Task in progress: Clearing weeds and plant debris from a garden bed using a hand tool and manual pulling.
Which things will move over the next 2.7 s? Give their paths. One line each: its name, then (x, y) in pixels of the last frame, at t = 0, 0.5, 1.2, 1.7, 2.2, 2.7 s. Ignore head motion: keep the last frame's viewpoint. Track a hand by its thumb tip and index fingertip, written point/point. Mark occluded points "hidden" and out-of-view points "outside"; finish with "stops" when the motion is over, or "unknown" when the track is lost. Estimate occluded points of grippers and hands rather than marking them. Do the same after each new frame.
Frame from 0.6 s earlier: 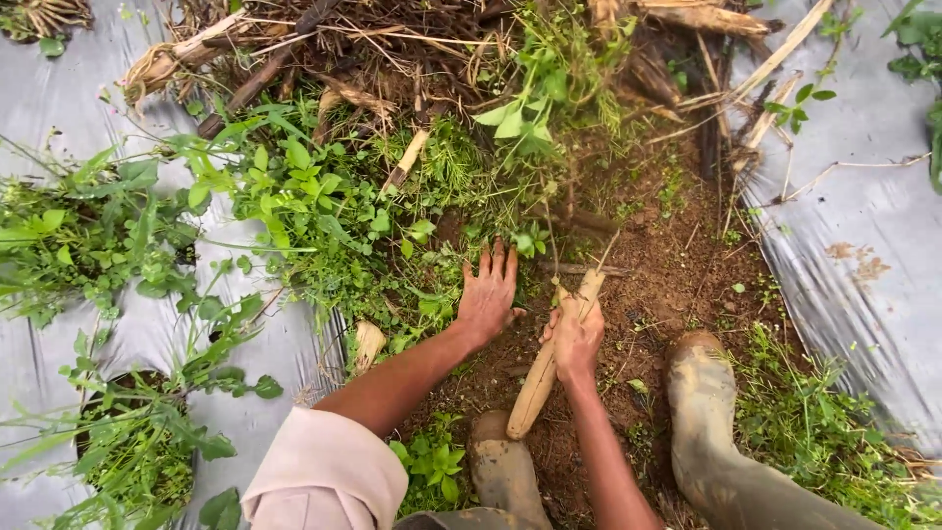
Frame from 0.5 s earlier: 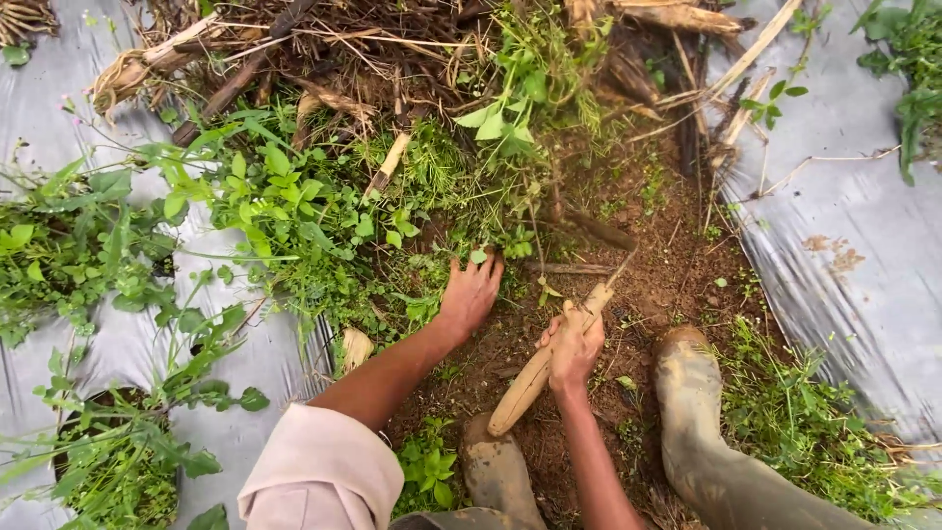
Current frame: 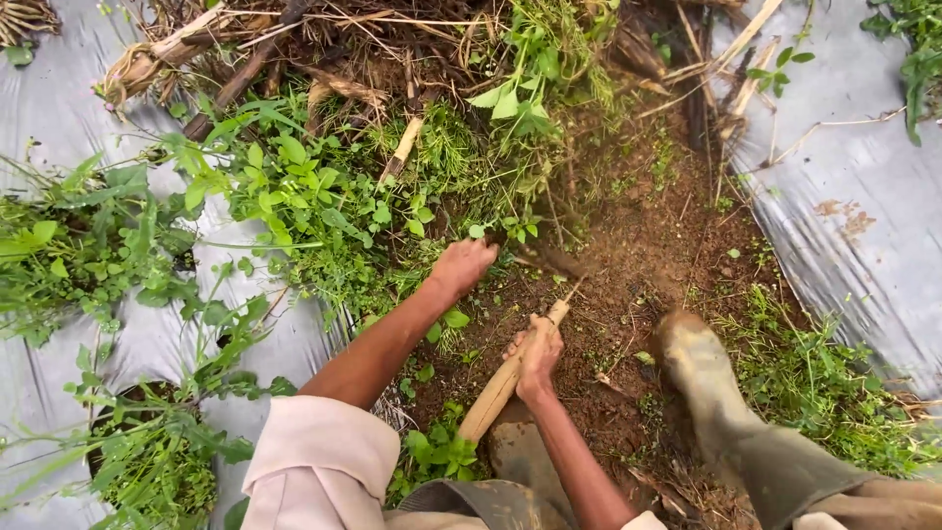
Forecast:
wooden-handled sickle: (527, 353) (604, 338) (591, 324) (592, 318) (547, 366) (511, 376)
left hand: (477, 263)/(486, 258) (551, 309)/(580, 284) (442, 325)/(476, 315) (505, 303)/(490, 312) (496, 297)/(481, 252) (451, 308)/(441, 290)
right hand: (536, 314)/(530, 324) (622, 303)/(616, 304) (606, 281)/(598, 285) (600, 274)/(592, 279) (555, 319)/(549, 328) (517, 331)/(512, 335)

